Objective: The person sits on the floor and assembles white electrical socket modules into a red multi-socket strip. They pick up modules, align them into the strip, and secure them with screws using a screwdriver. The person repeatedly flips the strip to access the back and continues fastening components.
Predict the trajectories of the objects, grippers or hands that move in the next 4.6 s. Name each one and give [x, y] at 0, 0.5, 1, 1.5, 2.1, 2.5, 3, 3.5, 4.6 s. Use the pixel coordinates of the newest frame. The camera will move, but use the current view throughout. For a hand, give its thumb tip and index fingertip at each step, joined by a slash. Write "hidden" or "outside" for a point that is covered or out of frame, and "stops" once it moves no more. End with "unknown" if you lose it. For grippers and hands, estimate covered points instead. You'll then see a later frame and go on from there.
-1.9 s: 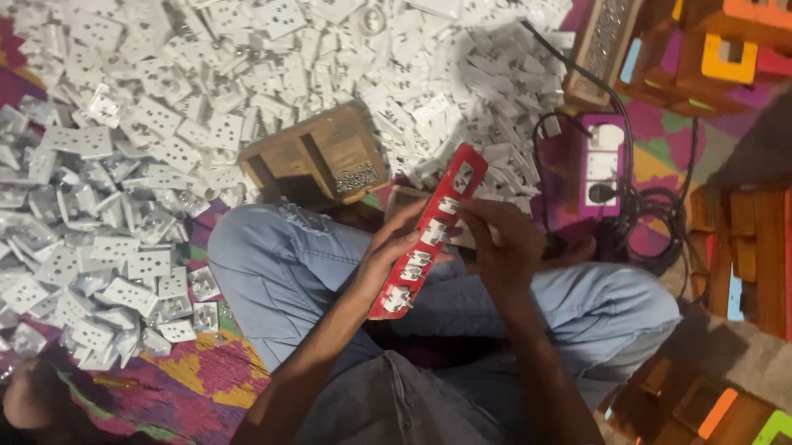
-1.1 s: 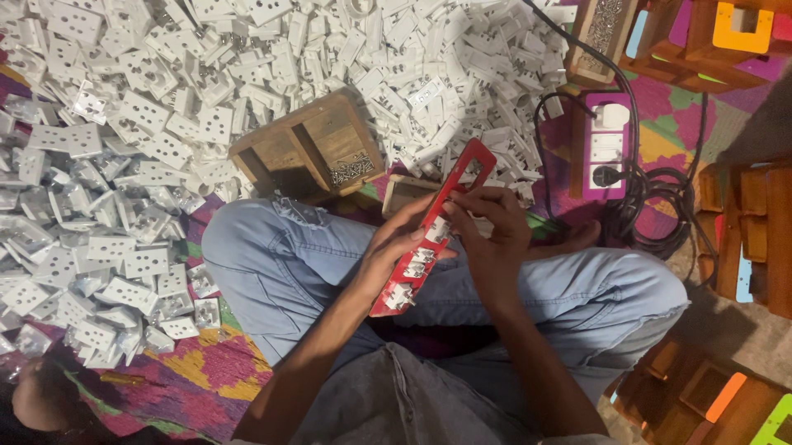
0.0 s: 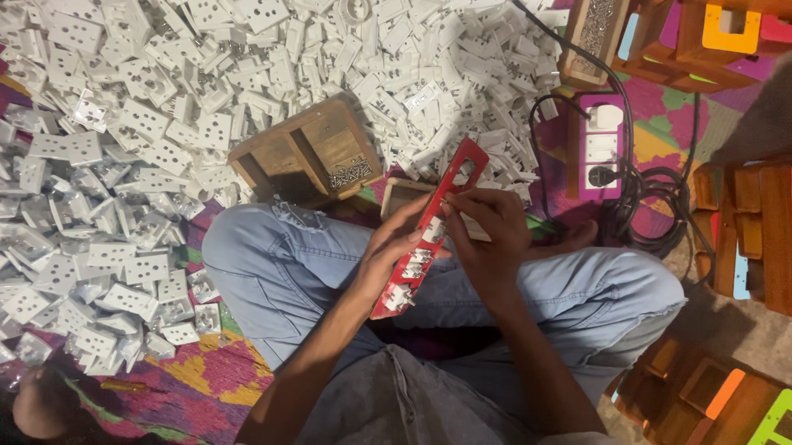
red multi-socket faceplate: [431, 230] [432, 232] [433, 235] [440, 244] [441, 253] [440, 253] [436, 254] [437, 254] [440, 245]
left hand: [417, 235]/[428, 196] [421, 237]/[433, 198] [425, 241]/[438, 204] [426, 244]/[445, 212] [428, 241]/[446, 215] [428, 239]/[445, 209] stops
right hand: [448, 209]/[454, 196] [449, 207]/[460, 198] [452, 205]/[471, 198] [462, 208]/[497, 158] [471, 196]/[496, 158] [473, 198]/[496, 155] [470, 200]/[494, 157] [473, 197]/[499, 150] [466, 202]/[483, 163]

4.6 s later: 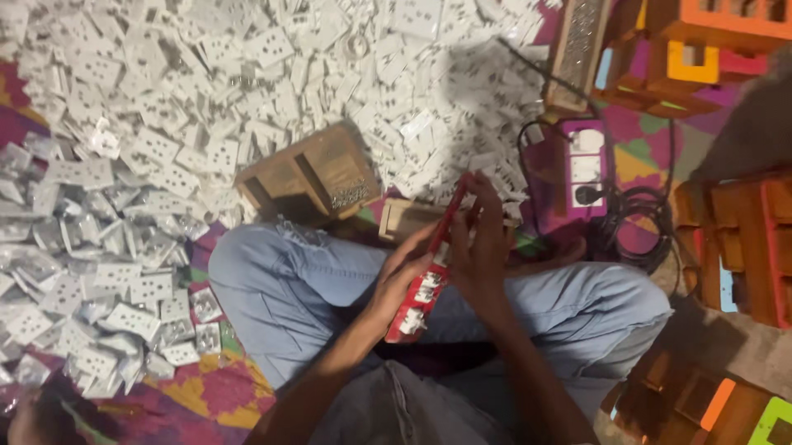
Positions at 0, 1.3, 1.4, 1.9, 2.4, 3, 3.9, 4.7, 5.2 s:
red multi-socket faceplate: [436, 260] [445, 261] [447, 260] [422, 240] [402, 231] [407, 231] [403, 231] [401, 249] [401, 248]
left hand: [426, 257]/[437, 225] [446, 275]/[450, 232] [450, 277]/[451, 231] [422, 286]/[411, 201] [395, 268]/[362, 191] [342, 220]/[310, 182] [406, 278]/[378, 204] [399, 257]/[402, 223] [400, 264]/[401, 227]
right hand: [459, 219]/[474, 182] [480, 215]/[495, 181] [482, 209]/[497, 180] [486, 210]/[478, 202] [470, 214]/[465, 203] [470, 212]/[464, 204] [470, 213]/[465, 207] [349, 88]/[347, 57] [267, 59]/[239, 32]

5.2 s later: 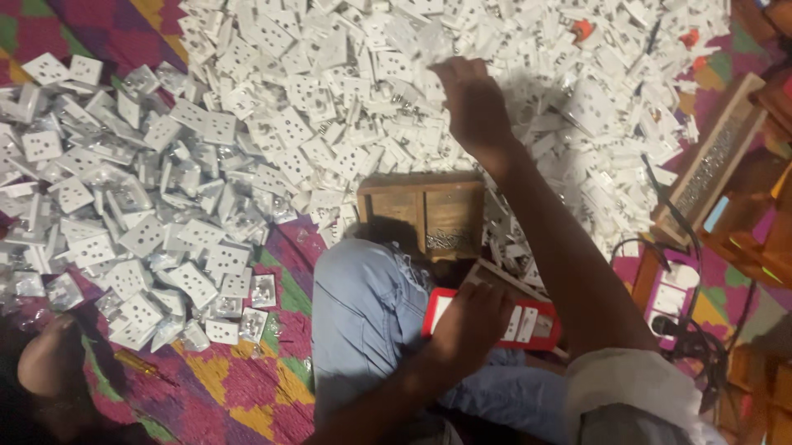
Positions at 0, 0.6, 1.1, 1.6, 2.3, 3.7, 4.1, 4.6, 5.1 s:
white socket module: hidden [501, 124] [555, 321] [556, 324] hidden hidden hidden hidden [537, 351]
left hand: [485, 334]/[500, 298] [487, 330]/[502, 297] [494, 351]/[514, 289] [498, 352]/[519, 292] [538, 370]/[548, 312] [529, 344]/[549, 330] [529, 345]/[548, 337] [507, 355]/[525, 335] [509, 364]/[533, 326]
right hand: [441, 97]/[433, 65] [505, 137]/[525, 128] [564, 336]/[572, 321] [566, 331]/[573, 315] [580, 307]/[593, 295] [445, 245]/[429, 236] [450, 249]/[448, 232] [527, 253]/[534, 234] [605, 332]/[606, 313]

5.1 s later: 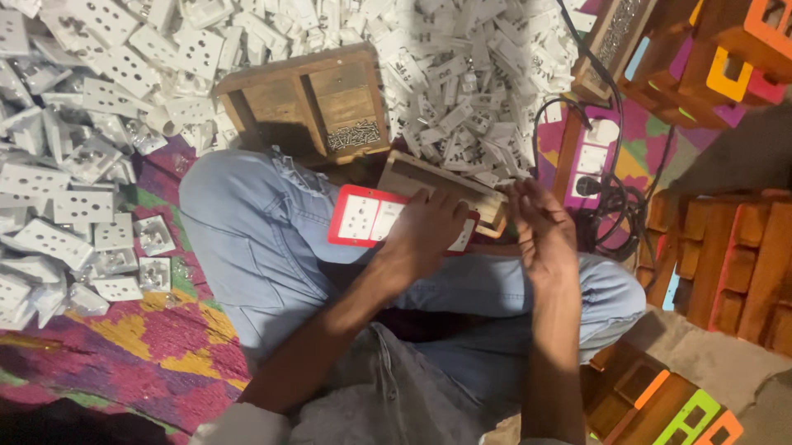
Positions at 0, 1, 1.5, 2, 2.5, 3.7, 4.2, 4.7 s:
white socket module: [462, 235] [481, 242] [482, 240] [478, 240] [476, 241] [472, 240] stops
left hand: [436, 254]/[455, 211] [467, 270]/[477, 212] [477, 265]/[477, 217] [473, 248]/[476, 216] [474, 249]/[475, 216] [470, 243]/[472, 214] [462, 242]/[465, 218] [441, 267]/[468, 213]
right hand: [528, 202]/[528, 184] [534, 216]/[537, 217] [509, 229]/[511, 224] [505, 228]/[508, 224] [484, 233]/[491, 227] [480, 229]/[484, 224] [468, 231]/[479, 228] [471, 226]/[486, 216]

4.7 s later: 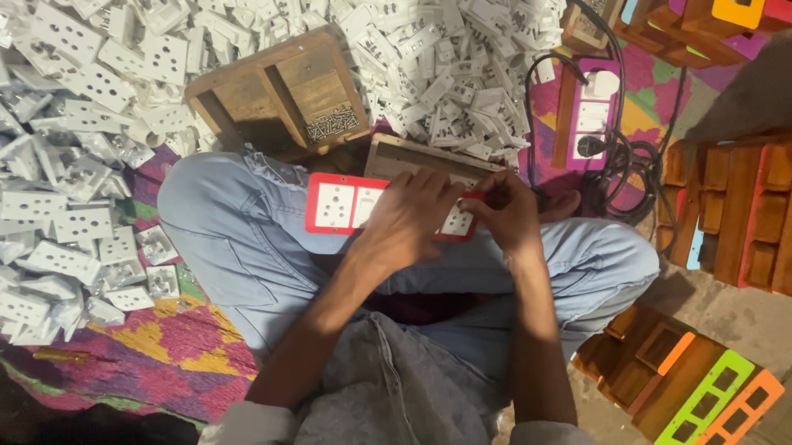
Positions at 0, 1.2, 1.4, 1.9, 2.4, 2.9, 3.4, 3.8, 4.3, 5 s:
red multi-socket faceplate: [394, 208] [411, 195] [387, 163] [149, 148] [153, 150] [165, 154] [162, 154] [163, 155] [169, 155] [381, 194]
white socket module: [458, 219] [480, 189] [433, 145] [54, 83] [74, 84] [88, 83] [81, 84] [83, 83] [92, 80] [385, 122]
left hand: [434, 248]/[455, 189] [457, 231]/[475, 170] [431, 204]/[409, 120] [23, 139]/[100, 59] [45, 141]/[114, 64] [54, 133]/[123, 61] [43, 139]/[119, 60] [48, 139]/[118, 60] [54, 130]/[131, 61] [346, 136]/[406, 134]
right hand: [464, 202]/[479, 190] [524, 173]/[507, 164] [513, 169]/[496, 167] [268, 112]/[243, 111] [234, 103]/[226, 93] [246, 110]/[233, 109] [234, 106]/[238, 108] [232, 103]/[230, 103] [266, 102]/[264, 113] [466, 141]/[465, 130]

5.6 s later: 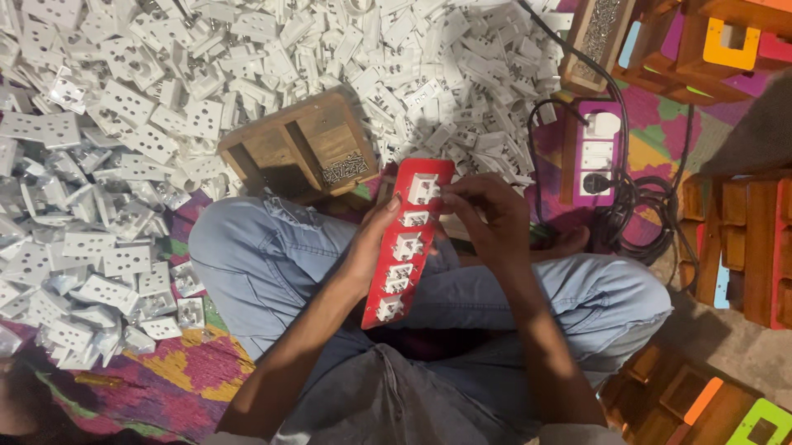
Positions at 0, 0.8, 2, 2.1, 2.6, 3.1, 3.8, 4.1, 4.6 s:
white socket module: [424, 189] [426, 191] [420, 188] [412, 182] [399, 176] stops
left hand: [394, 199]/[431, 203] [397, 200]/[433, 201] [384, 193]/[429, 204] [375, 190]/[423, 191] [360, 188]/[413, 189] [362, 185]/[415, 190] [364, 187]/[416, 188] [362, 188]/[417, 194] [368, 187]/[411, 187]
right hand: [451, 200]/[452, 190] [452, 199]/[454, 191] [440, 204]/[452, 195] [436, 208]/[452, 195] [431, 212]/[434, 179] [429, 213]/[439, 188] [428, 218]/[433, 181] [430, 216]/[437, 173] [432, 211]/[426, 184]

